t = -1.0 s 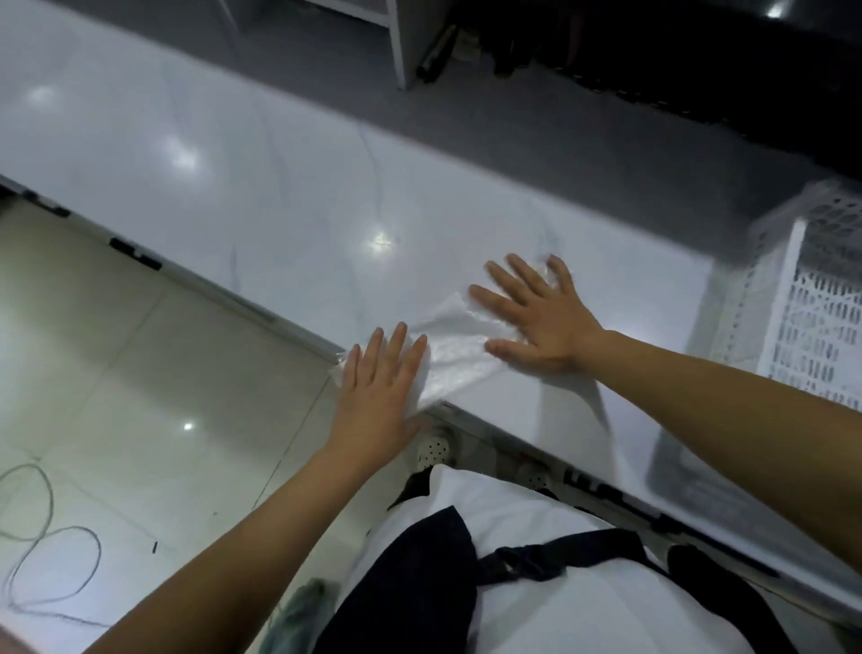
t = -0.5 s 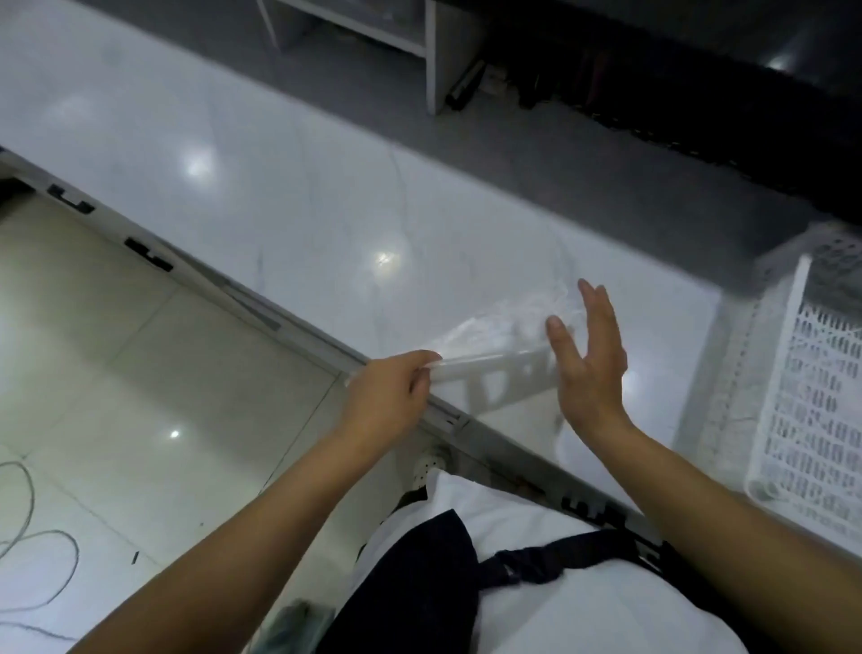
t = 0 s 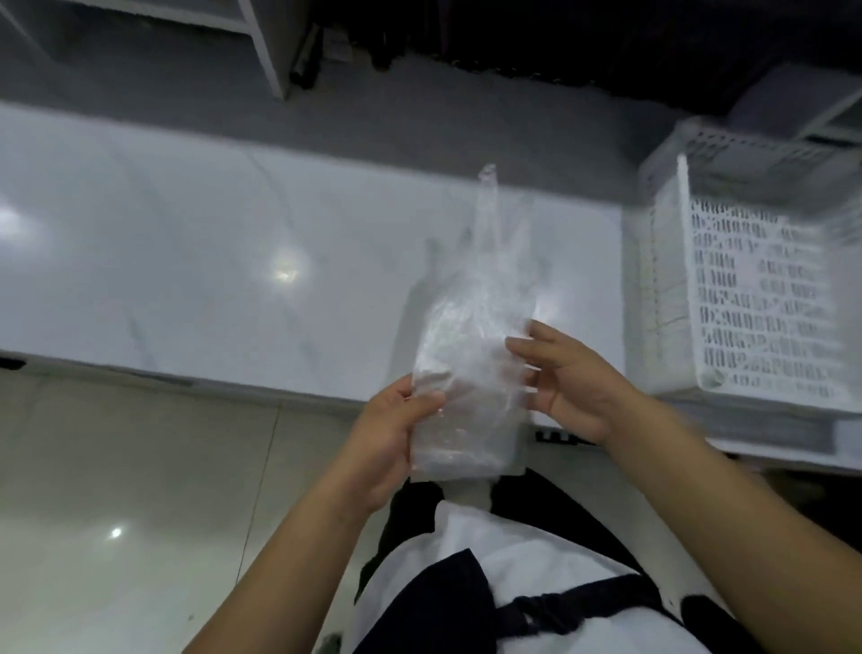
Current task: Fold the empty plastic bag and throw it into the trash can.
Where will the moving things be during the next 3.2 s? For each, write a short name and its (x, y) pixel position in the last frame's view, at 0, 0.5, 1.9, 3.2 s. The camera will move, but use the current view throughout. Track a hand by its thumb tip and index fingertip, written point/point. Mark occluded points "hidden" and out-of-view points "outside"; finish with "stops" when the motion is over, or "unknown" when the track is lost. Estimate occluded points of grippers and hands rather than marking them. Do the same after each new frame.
clear plastic bag: (474, 357) (605, 416) outside outside
left hand: (447, 395)/(461, 379) (555, 420)/(568, 371) outside outside
right hand: (502, 346)/(497, 334) (622, 438)/(698, 373) outside outside

